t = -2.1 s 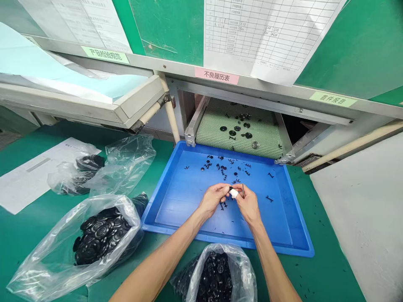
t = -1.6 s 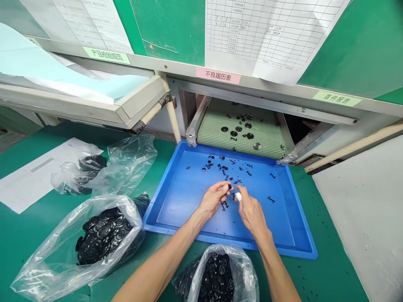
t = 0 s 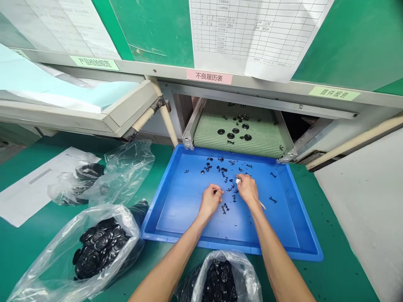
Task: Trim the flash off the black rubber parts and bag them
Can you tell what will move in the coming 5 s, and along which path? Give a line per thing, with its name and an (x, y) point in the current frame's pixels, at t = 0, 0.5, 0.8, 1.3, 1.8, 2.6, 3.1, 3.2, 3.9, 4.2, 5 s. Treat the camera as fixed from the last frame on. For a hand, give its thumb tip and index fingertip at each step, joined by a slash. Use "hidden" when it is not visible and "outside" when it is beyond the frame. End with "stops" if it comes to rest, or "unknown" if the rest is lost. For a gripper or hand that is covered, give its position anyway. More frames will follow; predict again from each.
thin white trimming knife: (253, 195) (248, 198) (244, 200) (249, 207) (232, 194) hidden hidden hidden hidden hidden (249, 221)
small black rubber part: hidden hidden hidden hidden hidden (221, 184) (227, 188) (228, 185) (234, 212) (228, 218) (218, 206)
left hand: (225, 191)/(221, 190) (226, 185)/(228, 184) (224, 186)/(225, 186) (227, 187)/(226, 185) (227, 185)/(224, 185) (219, 180)/(221, 183) (226, 186)/(228, 188) (225, 188)/(226, 189) (222, 233)/(230, 232) (228, 220)/(228, 218) (218, 207)/(217, 203)
right hand: (240, 182)/(234, 176) (230, 188)/(225, 188) (238, 197)/(230, 183) (236, 197)/(229, 192) (233, 194)/(225, 196) (227, 187)/(218, 183) (233, 190)/(225, 189) (235, 193)/(228, 188) (240, 217)/(234, 211) (239, 224)/(225, 214) (234, 215)/(225, 213)

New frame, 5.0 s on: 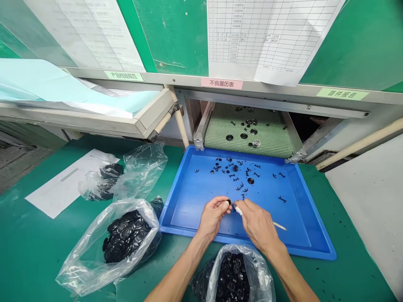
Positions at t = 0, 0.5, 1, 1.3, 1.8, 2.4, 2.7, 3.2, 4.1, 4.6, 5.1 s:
thin white trimming knife: (259, 216) (256, 218) hidden hidden hidden (251, 210) (252, 210) (252, 212) (246, 177) (248, 190) (252, 207)
small black rubber part: (229, 202) (229, 202) (220, 198) hidden hidden hidden hidden hidden hidden hidden hidden
small black rubber part: hidden hidden hidden hidden hidden hidden hidden hidden (230, 166) (223, 191) (225, 192)
left hand: (230, 203)/(228, 199) (230, 204)/(229, 199) (224, 199)/(220, 195) (223, 192)/(222, 190) (227, 196)/(227, 192) (227, 197)/(226, 191) (226, 196)/(226, 192) (228, 198)/(225, 194) (221, 190)/(220, 190) (222, 190)/(225, 189) (224, 192)/(228, 190)
right hand: (245, 211)/(236, 209) (238, 210)/(232, 212) (246, 175)/(240, 171) (239, 174)/(235, 174) (232, 193)/(229, 192) (239, 203)/(229, 196) (240, 203)/(230, 196) (239, 204)/(230, 197) (236, 171)/(231, 168) (234, 198)/(224, 187) (236, 200)/(230, 198)

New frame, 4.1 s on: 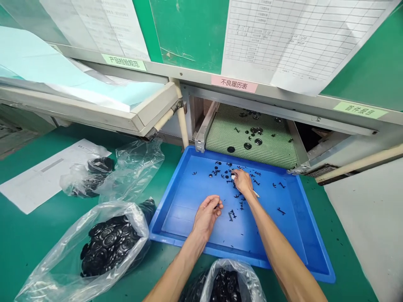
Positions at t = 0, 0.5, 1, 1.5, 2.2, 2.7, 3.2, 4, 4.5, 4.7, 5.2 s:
thin white trimming knife: (246, 185) (249, 199) (253, 219) (231, 208) (248, 221) (251, 222) (237, 210) (253, 213) (243, 185) hidden hidden
small black rubber part: (231, 172) (223, 200) (225, 201) (221, 202) (223, 200) (224, 200) (225, 201) (225, 197) hidden hidden hidden
small black rubber part: hidden hidden hidden hidden hidden hidden hidden hidden (227, 175) (224, 184) (228, 200)
left hand: (221, 198)/(220, 198) (223, 199)/(224, 197) (225, 201)/(228, 198) (224, 198)/(225, 199) (227, 201)/(226, 196) (229, 202)/(228, 197) (227, 201)/(228, 197) (227, 199)/(227, 196) (219, 197)/(220, 194) (218, 193)/(221, 194) (229, 201)/(229, 196)
right hand: (236, 178)/(231, 174) (235, 208)/(225, 195) (236, 211)/(230, 207) (229, 206)/(223, 211) (234, 209)/(228, 202) (235, 211)/(230, 202) (234, 208)/(227, 212) (243, 201)/(234, 193) (234, 178)/(227, 175) (232, 187)/(223, 184) (244, 202)/(233, 190)

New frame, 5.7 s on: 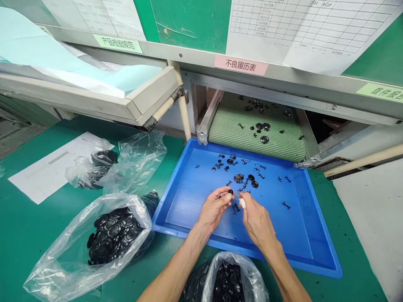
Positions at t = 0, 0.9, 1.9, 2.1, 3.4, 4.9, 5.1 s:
thin white trimming knife: hidden (258, 216) (229, 177) (231, 180) (251, 206) (239, 198) (241, 192)
small black rubber part: (230, 192) (230, 193) (208, 195) hidden hidden hidden hidden
small black rubber part: hidden hidden (213, 167) (216, 176) (223, 189) stops
left hand: (232, 196)/(230, 189) (233, 196)/(228, 192) (209, 186)/(210, 186) (212, 185)/(212, 183) (222, 188)/(226, 185) (228, 192)/(229, 189) (226, 190)/(226, 190)
right hand: (246, 206)/(236, 198) (238, 203)/(232, 197) (218, 171)/(211, 169) (220, 177)/(212, 176) (236, 198)/(227, 192) (233, 194)/(229, 200) (240, 190)/(234, 192)

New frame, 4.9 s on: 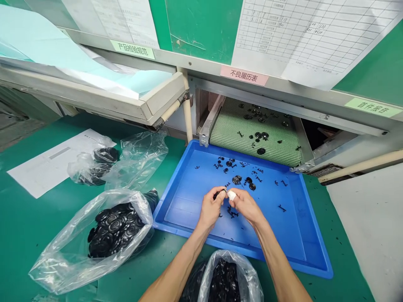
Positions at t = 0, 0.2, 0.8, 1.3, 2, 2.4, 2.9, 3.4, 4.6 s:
thin white trimming knife: (237, 199) (239, 194) hidden hidden (249, 212) (238, 201) (250, 193) hidden (258, 237)
small black rubber part: hidden hidden (228, 172) (226, 190) (225, 190) (227, 191) (222, 189) (210, 196) hidden
small black rubber part: hidden hidden hidden hidden hidden hidden hidden (227, 167) (236, 213)
left hand: (227, 192)/(228, 190) (225, 190)/(225, 190) (218, 186)/(220, 187) (225, 190)/(226, 186) (227, 192)/(226, 187) (228, 193)/(227, 187) (222, 188)/(222, 186) (212, 182)/(214, 189) (237, 216)/(236, 211)
right hand: (232, 195)/(227, 200) (238, 192)/(232, 194) (231, 175)/(225, 174) (233, 192)/(226, 193) (235, 199)/(228, 194) (234, 198)/(229, 204) (237, 180)/(231, 180) (231, 171)/(224, 168) (249, 216)/(242, 207)

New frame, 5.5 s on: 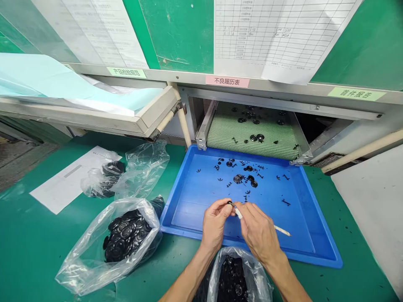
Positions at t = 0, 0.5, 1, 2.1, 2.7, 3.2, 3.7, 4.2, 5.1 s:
thin white trimming knife: (261, 220) (242, 206) (258, 178) (251, 207) (244, 183) (238, 176) hidden hidden (252, 214)
small black rubber part: hidden hidden (244, 166) (224, 193) (220, 194) (213, 195) hidden hidden hidden
small black rubber part: hidden hidden hidden hidden hidden (221, 168) (216, 176) (227, 193) (226, 194)
left hand: (232, 206)/(231, 201) (230, 201)/(229, 198) (225, 194)/(224, 193) (225, 194)/(225, 191) (221, 192)/(219, 191) (212, 187)/(214, 187) (211, 186)/(214, 186) (225, 192)/(226, 190) (228, 194)/(227, 191)
right hand: (244, 214)/(233, 207) (241, 203)/(234, 205) (243, 169)/(242, 168) (235, 201)/(228, 197) (233, 175)/(226, 172) (226, 170)/(220, 166) (223, 177)/(215, 177) (244, 199)/(229, 187) (237, 202)/(230, 203)

